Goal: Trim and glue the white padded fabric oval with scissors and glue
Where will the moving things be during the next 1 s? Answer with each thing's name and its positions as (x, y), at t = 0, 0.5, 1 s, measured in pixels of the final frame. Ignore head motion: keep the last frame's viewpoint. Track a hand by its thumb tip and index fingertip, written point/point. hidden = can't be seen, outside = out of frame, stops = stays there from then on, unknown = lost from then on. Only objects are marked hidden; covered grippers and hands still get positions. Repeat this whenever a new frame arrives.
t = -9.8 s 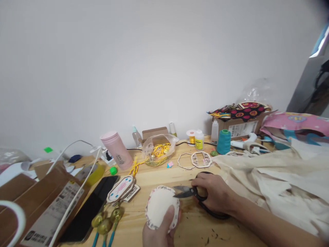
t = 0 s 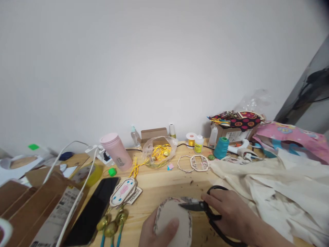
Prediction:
black-handled scissors: (205, 207) (214, 194) (206, 196)
right hand: (214, 208)/(206, 208) (204, 192)/(202, 191) (192, 199)/(194, 193)

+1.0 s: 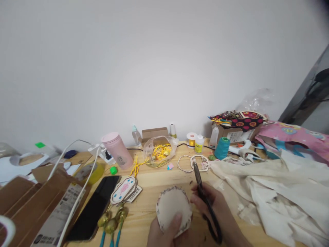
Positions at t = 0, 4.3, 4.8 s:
black-handled scissors: (204, 197) (155, 203) (155, 203)
right hand: (190, 199)/(192, 193) (196, 204)/(189, 193) (179, 192)/(174, 193)

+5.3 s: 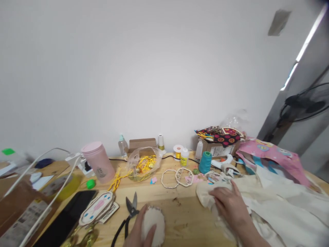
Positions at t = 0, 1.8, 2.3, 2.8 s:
large cream cloth: (257, 207) hidden (241, 207) hidden

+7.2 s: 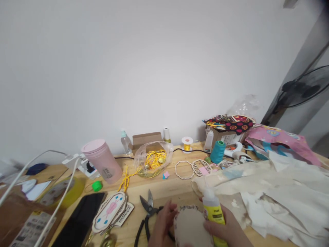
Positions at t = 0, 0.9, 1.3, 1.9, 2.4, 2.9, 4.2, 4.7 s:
white padded fabric oval: (192, 228) (195, 224) (182, 213) (175, 175) (185, 184) (184, 184) (192, 190) (189, 188)
glue bottle with yellow label: (214, 214) (218, 213) (203, 195) (204, 159) (216, 154) (200, 151) (208, 158) (208, 157)
right hand: (205, 221)/(200, 202) (208, 221)/(203, 200) (196, 202)/(193, 185) (209, 156)/(205, 151) (223, 154)/(222, 154) (200, 151)/(198, 146) (201, 160)/(202, 153) (201, 161)/(203, 152)

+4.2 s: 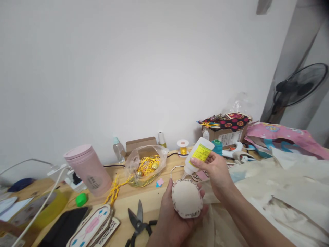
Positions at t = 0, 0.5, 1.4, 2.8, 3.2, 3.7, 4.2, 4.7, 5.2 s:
white padded fabric oval: (187, 198) (183, 195) (184, 195) (183, 195) (183, 195) (182, 194) (181, 193) (180, 191) (180, 190)
left hand: (175, 178)/(191, 180) (170, 177)/(186, 178) (171, 175)/(186, 174) (171, 174)/(186, 174) (171, 174)/(186, 174) (171, 174)/(184, 173) (170, 175)/(184, 173) stops
right hand: (191, 158)/(193, 152) (191, 160)/(194, 151) (190, 160)/(194, 153) (190, 160)/(195, 152) (188, 162)/(193, 153) (188, 162)/(194, 155) (188, 162)/(195, 155) (189, 164)/(196, 154) (186, 165)/(194, 153)

